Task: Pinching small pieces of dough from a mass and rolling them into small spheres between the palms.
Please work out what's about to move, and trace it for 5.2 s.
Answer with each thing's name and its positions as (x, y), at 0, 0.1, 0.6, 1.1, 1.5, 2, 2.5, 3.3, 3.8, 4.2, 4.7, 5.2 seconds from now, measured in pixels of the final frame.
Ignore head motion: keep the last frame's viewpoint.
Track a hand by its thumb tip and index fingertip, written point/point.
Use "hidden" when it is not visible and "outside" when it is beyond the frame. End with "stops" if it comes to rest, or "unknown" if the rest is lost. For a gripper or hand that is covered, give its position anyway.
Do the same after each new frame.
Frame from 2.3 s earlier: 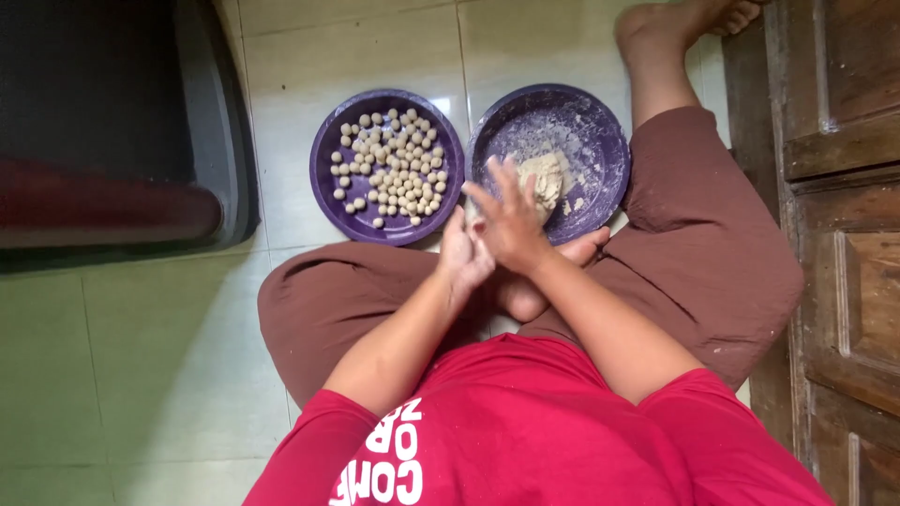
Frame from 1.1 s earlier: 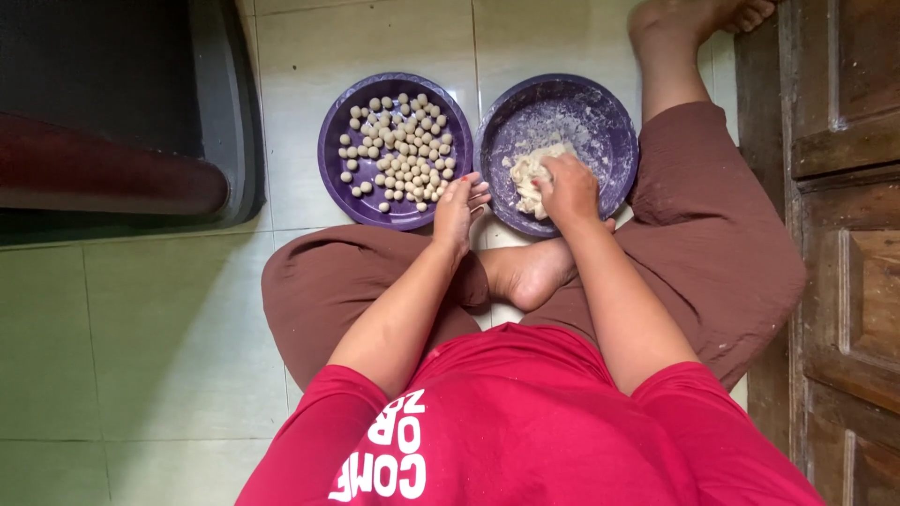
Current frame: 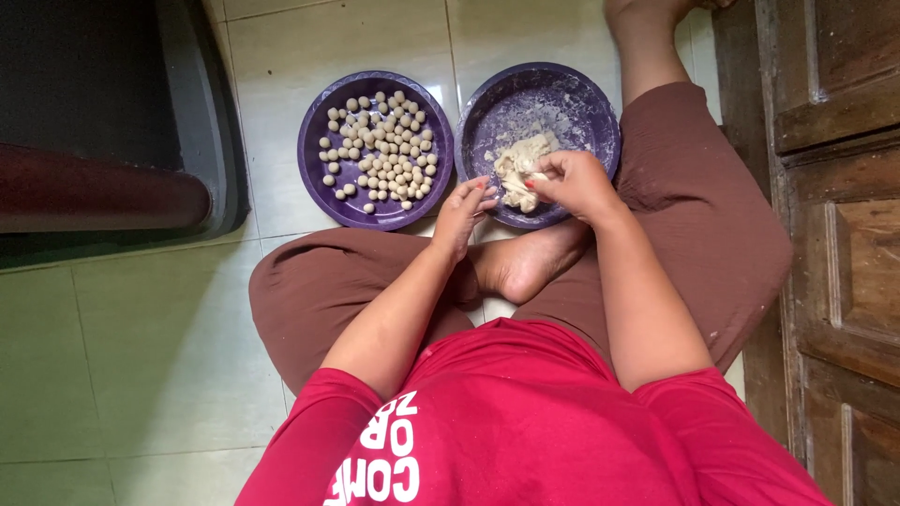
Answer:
small piece of dough: (536, 179) (523, 175) (491, 189) (494, 189) (497, 195) (496, 198) (493, 191) hidden hidden hidden hidden hidden
left hand: (481, 184)/(485, 176) (494, 188)/(497, 176) (490, 191)/(499, 184) (486, 186)/(493, 180) (493, 193)/(492, 174) (492, 193)/(492, 173) (481, 185)/(487, 168) (479, 197)/(497, 169) (449, 184)/(477, 158) (447, 189)/(471, 162) (460, 195)/(478, 166) (446, 188)/(461, 158)
right hand: (537, 181)/(538, 169) (531, 172)/(527, 162) (496, 195)/(491, 180) (493, 201)/(488, 181) (501, 203)/(492, 179) (493, 216)/(493, 193) (489, 198)/(493, 186) (482, 223)/(468, 177) (485, 254)/(458, 186) (495, 231)/(475, 173) (517, 202)/(492, 150) (498, 232)/(468, 173)

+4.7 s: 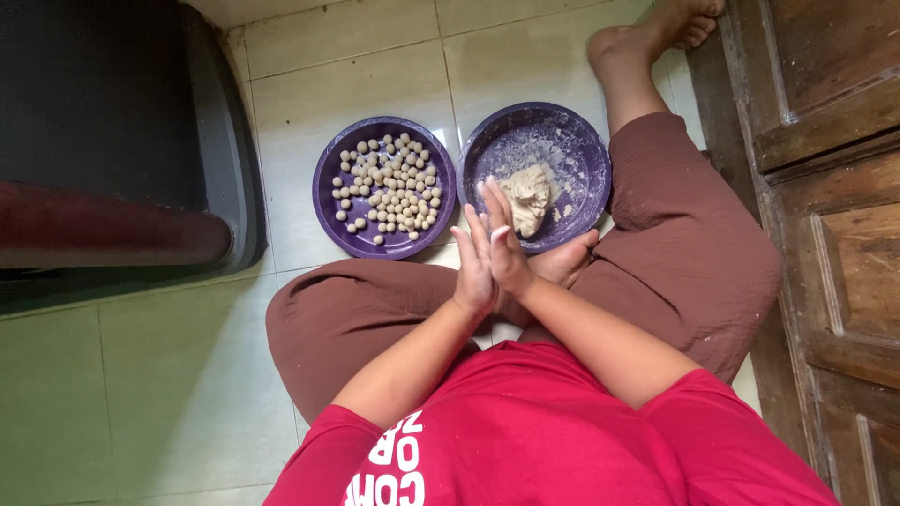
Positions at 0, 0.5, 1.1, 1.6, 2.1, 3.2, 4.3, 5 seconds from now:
left hand: (454, 228)/(471, 201) (441, 222)/(455, 194) (458, 230)/(469, 202) (437, 215)/(451, 185) (446, 224)/(459, 192) (462, 237)/(475, 209) (437, 217)/(448, 192) (421, 198)/(452, 190)
right hand: (506, 231)/(482, 185) (488, 259)/(460, 207) (512, 228)/(488, 183) (507, 235)/(485, 192) (510, 229)/(489, 190) (505, 233)/(485, 197) (472, 259)/(458, 217) (498, 205)/(492, 177)

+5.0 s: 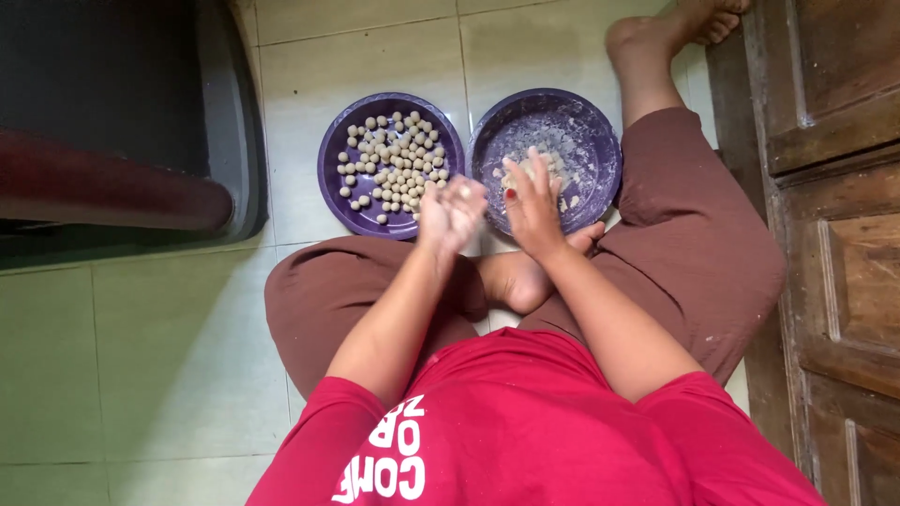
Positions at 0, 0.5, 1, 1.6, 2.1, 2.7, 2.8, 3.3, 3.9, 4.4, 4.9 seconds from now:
small piece of dough: hidden hidden hidden (543, 179) (515, 193) (498, 202) (496, 202) (500, 206) hidden hidden hidden
left hand: (428, 180)/(459, 173) (427, 177)/(439, 173) (458, 191)/(469, 190) (473, 194)/(482, 194) (484, 190)/(493, 190) (493, 203)/(498, 196) (494, 204)/(499, 198) (495, 202)/(502, 215) (465, 197)/(495, 196) (448, 211)/(479, 192) (447, 208)/(472, 185)
right hand: (507, 189)/(503, 161) (519, 200)/(535, 169) (544, 189)/(543, 180) (545, 186)/(542, 178) (520, 205)/(516, 191) (501, 211)/(500, 194) (499, 211)/(498, 196) (502, 217)/(498, 205) (482, 212)/(477, 177) (496, 246)/(477, 182) (503, 241)/(483, 181)

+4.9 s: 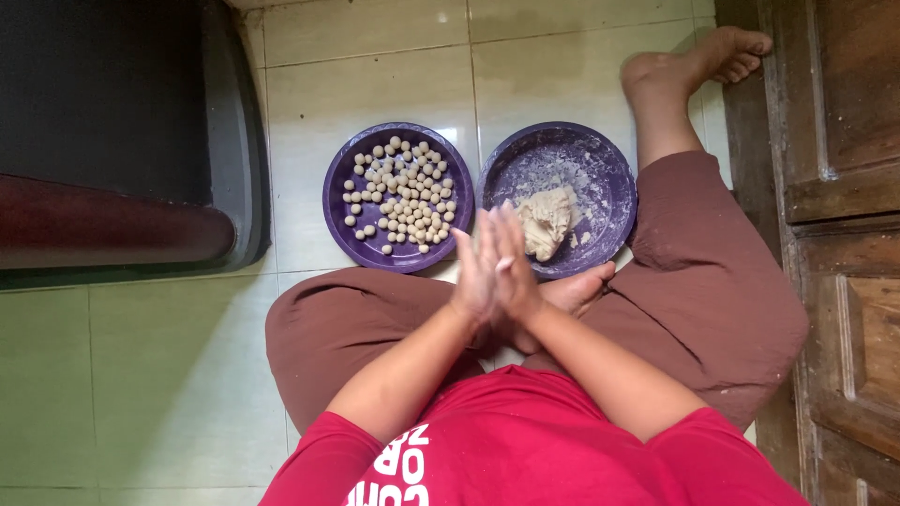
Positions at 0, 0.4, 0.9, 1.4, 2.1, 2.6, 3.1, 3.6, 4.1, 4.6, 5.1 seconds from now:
left hand: (452, 229)/(478, 204) (471, 246)/(491, 213) (493, 247)/(484, 201) (477, 259)/(486, 211) (499, 243)/(483, 203) (488, 261)/(498, 221) (464, 242)/(479, 202) (478, 245)/(489, 204) (486, 245)/(494, 209) (453, 232)/(463, 198) (461, 235)/(505, 230)
right hand: (509, 269)/(490, 205) (530, 246)/(515, 195) (514, 303)/(533, 235) (535, 267)/(567, 212) (525, 253)/(503, 204) (532, 236)/(512, 190) unknown

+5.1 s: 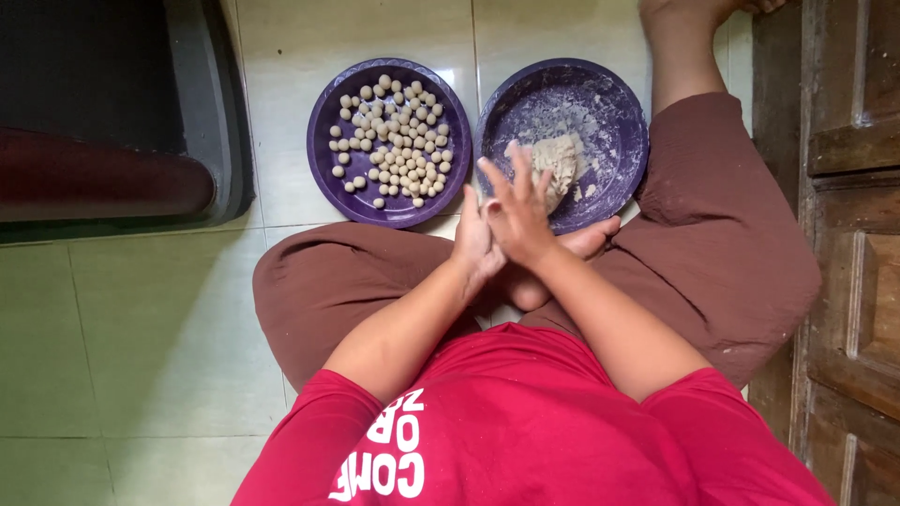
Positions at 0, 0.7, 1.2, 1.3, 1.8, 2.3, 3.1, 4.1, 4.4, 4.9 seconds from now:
small piece of dough: hidden hidden hidden hidden (563, 154) (518, 184) (516, 191) (505, 179) (512, 188) (506, 192)
left hand: (460, 191)/(507, 186) (429, 151)/(460, 145) (473, 164)/(484, 165) (476, 167)/(489, 168) (495, 175)/(500, 175) (512, 183)/(512, 176) (514, 190)/(503, 170) (497, 176)/(501, 170) (507, 187)/(500, 166) (515, 195)/(495, 153)
right hand: (487, 195)/(481, 155) (549, 169)/(552, 139) (550, 173)/(554, 156) (551, 170)/(555, 154) (562, 166)/(561, 151) (518, 212)/(517, 184) (516, 204)/(515, 182) (544, 185)/(544, 165) (519, 213)/(512, 173) (513, 207)/(505, 195)

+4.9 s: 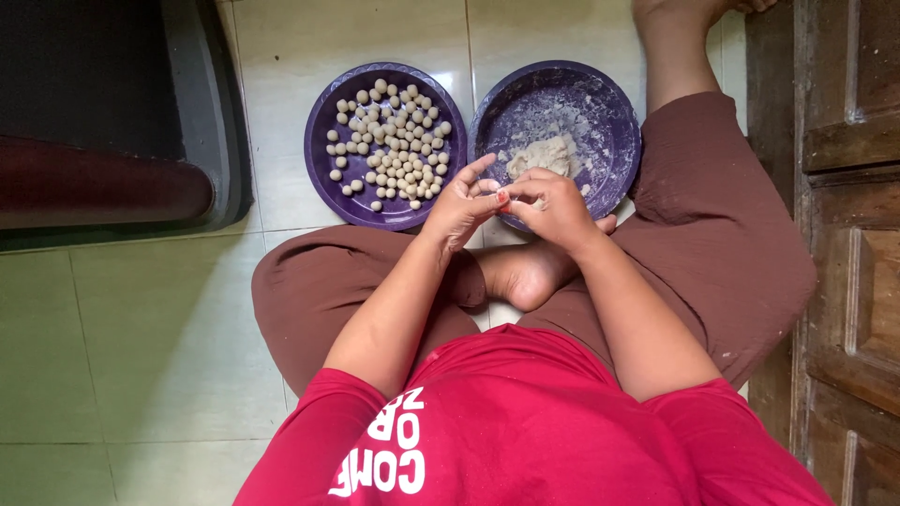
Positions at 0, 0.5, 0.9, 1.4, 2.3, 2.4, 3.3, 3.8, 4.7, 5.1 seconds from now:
small piece of dough: (503, 194) (483, 215) hidden hidden hidden hidden hidden hidden hidden hidden
left hand: (511, 197)/(492, 156) (448, 166)/(486, 151) (452, 190)/(486, 168) (470, 186)/(485, 161) (481, 194)/(478, 153) (476, 192)/(472, 150) (488, 224)/(493, 173) (508, 207)/(471, 166) (465, 202)/(476, 160) (468, 208)/(479, 170)
right hand: (510, 209)/(502, 196) (491, 199)/(481, 160) (514, 197)/(496, 144) (505, 206)/(484, 156) (526, 223)/(492, 163) (514, 217)/(492, 171) (543, 201)/(509, 156) (525, 222)/(494, 173) (530, 218)/(500, 165) (534, 213)/(505, 159)

